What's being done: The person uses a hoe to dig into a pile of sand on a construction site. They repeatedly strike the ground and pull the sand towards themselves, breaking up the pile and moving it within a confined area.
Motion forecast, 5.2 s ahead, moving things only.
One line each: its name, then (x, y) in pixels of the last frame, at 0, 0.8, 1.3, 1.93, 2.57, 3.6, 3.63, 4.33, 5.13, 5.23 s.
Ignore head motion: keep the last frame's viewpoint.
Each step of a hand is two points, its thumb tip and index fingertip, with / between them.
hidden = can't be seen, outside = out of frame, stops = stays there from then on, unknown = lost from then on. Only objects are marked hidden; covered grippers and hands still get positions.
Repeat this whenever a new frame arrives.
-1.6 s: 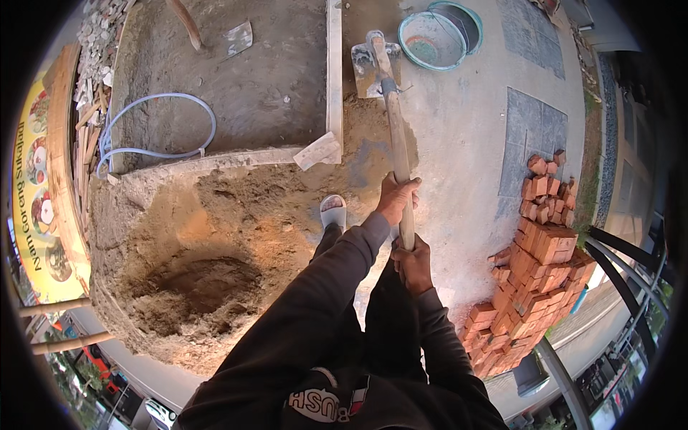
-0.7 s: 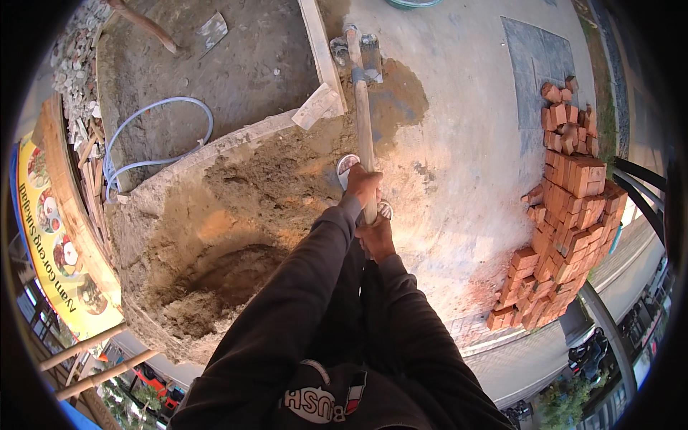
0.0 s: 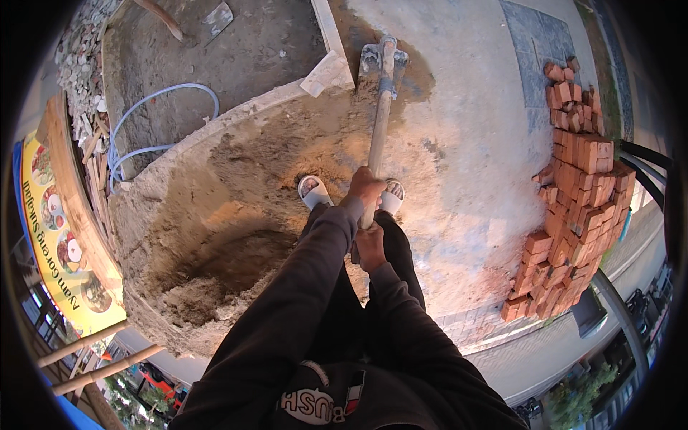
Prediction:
wooden-handled hoe with grey band: (383, 113) (297, 165) (254, 182) (245, 236) (218, 246) (374, 172) (374, 172) (336, 175) (271, 195) (266, 202)
left hand: (382, 183)/(377, 180) (285, 214)/(283, 206) (278, 208)/(282, 212) (247, 206)/(257, 208) (227, 233)/(232, 235) (393, 223)/(386, 221) (393, 224)/(386, 221) (333, 220)/(328, 213) (286, 197)/(304, 204) (273, 190)/(295, 194)
right hand: (350, 227)/(355, 225) (228, 253)/(230, 236) (229, 262)/(233, 259) (315, 342)/(318, 324) (366, 247)/(359, 238) (351, 302)/(354, 293) (350, 299)/(353, 290) (283, 242)/(284, 235) (276, 312)/(278, 303) (282, 325)/(286, 315)

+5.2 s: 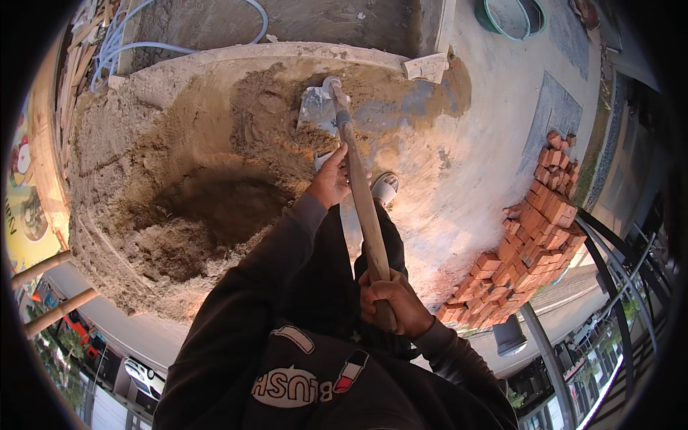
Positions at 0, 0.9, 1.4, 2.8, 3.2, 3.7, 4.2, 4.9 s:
wooden-handled hoe with grey band: (353, 156) (283, 171) (356, 167) (370, 101) (380, 110) (391, 112) (371, 81) (396, 122)
left hand: (342, 144)/(355, 156) (295, 144)/(300, 153) (358, 144)/(362, 150) (389, 84)/(393, 88) (400, 93)/(404, 97) (397, 94)/(403, 98) (374, 66)/(383, 66) (388, 102)/(395, 105)
right hand: (370, 291)/(364, 280) (453, 152)/(448, 143) (501, 138)/(497, 125) (509, 106)/(502, 93) (517, 130)/(512, 114) (533, 140)/(525, 115) (612, 111)/(591, 93) (545, 60)/(531, 51)

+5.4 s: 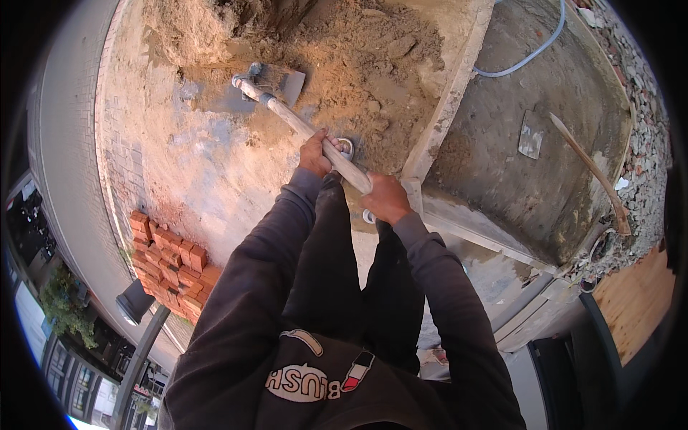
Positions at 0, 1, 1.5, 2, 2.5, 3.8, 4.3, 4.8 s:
wooden-handled hoe with grey band: (290, 118) (386, 156) (375, 172) (379, 190) (469, 228) (299, 134) (353, 165) (374, 182)
left hand: (325, 126)/(327, 133) (425, 188)/(424, 192) (419, 195)/(418, 199) (354, 149)/(381, 157) (490, 223)/(484, 226) (341, 150)/(342, 154) (395, 189)/(393, 193) (414, 210)/(413, 215)
right hand: (367, 202)/(370, 187) (434, 260)/(443, 245) (424, 282)/(440, 265) (472, 352)/(487, 316) (501, 392)/(510, 377) (367, 212)/(368, 197) (410, 260)/(415, 243) (422, 282)/(432, 265)

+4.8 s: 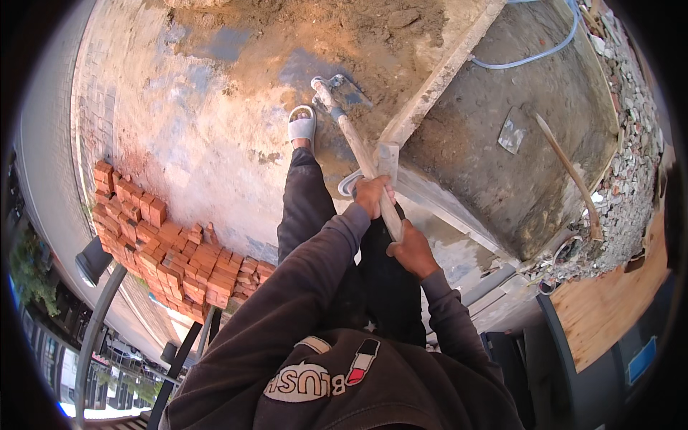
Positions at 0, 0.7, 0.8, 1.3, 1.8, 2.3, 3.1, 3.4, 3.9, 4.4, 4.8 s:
wooden-handled hoe with grey band: (353, 140) (342, 142) (340, 140) (340, 131) (411, 193) (386, 166) (387, 90) (383, 97) (376, 113) (404, 145) (446, 199)
left hand: (389, 176)/(387, 180) (388, 176)/(387, 181) (385, 173)/(384, 179) (320, 111)/(361, 130) (453, 217)/(448, 218) (421, 168)/(416, 174) (419, 113)/(417, 116) (409, 125)/(407, 129) (400, 129)/(401, 136) (372, 81)/(388, 98) (480, 223)/(474, 223)
right hand: (392, 249)/(403, 233) (382, 257)/(397, 241) (375, 257)/(391, 242) (404, 303)/(408, 269) (459, 357)/(463, 342) (455, 301)/(460, 289) (459, 199)/(458, 187) (424, 219)/(432, 203) (414, 243)/(427, 224) (474, 359)/(481, 321) (469, 347)/(472, 341)

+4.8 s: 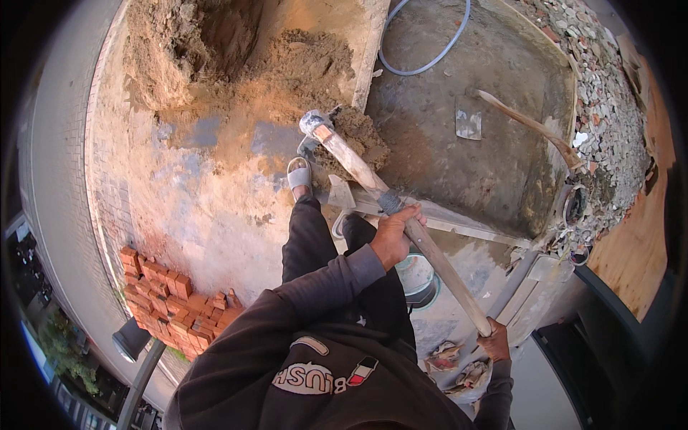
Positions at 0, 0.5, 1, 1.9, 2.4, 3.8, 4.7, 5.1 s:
wooden-handled hoe with grey band: (385, 197) (317, 184) (308, 139) (303, 154) (287, 158) (309, 162) (313, 183) (305, 180)
left hand: (413, 203)/(410, 206) (316, 163)/(317, 166) (352, 148)/(353, 153) (351, 188)/(351, 191) (300, 166)/(330, 176) (345, 174)/(347, 178) (357, 208)/(358, 212) (341, 200)/(356, 210)
right hand: (478, 339)/(480, 331) (429, 291)/(429, 277) (376, 192)/(378, 182) (346, 251)/(362, 235) (349, 265)/(367, 245) (382, 246)/(385, 234) (367, 282)/(379, 265) (365, 297)/(379, 280)

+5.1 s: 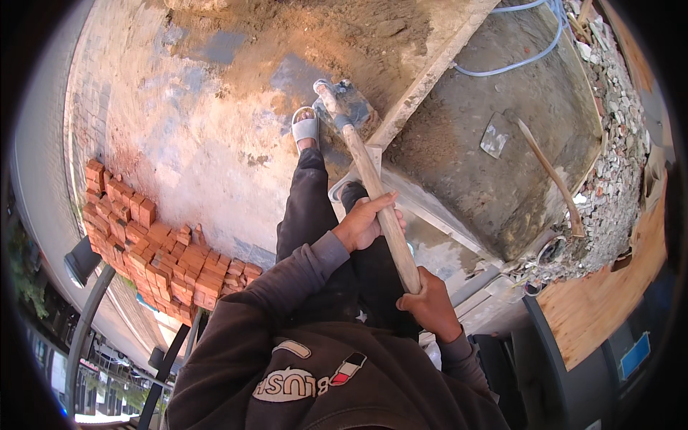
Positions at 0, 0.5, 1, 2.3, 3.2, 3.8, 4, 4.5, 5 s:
wooden-handled hoe with grey band: (358, 153) (369, 172) (422, 207) (416, 212) (391, 35) (403, 82) (396, 71) (398, 72) (371, 86)
left hand: (391, 189)/(397, 201) (350, 118)/(357, 131) (441, 214)/(437, 215) (431, 214)/(426, 217) (433, 38)/(425, 38) (409, 135)/(403, 134) (405, 130)/(400, 126) (406, 113)/(401, 115) (378, 131)/(374, 133)
right hand: (400, 302)/(410, 285) (439, 352)/(447, 328) (460, 222)/(463, 200) (514, 283)/(517, 267) (417, 218)/(426, 208) (367, 213)/(373, 209) (367, 212)/(374, 207) (366, 190)/(372, 183) (344, 210)/(353, 206)

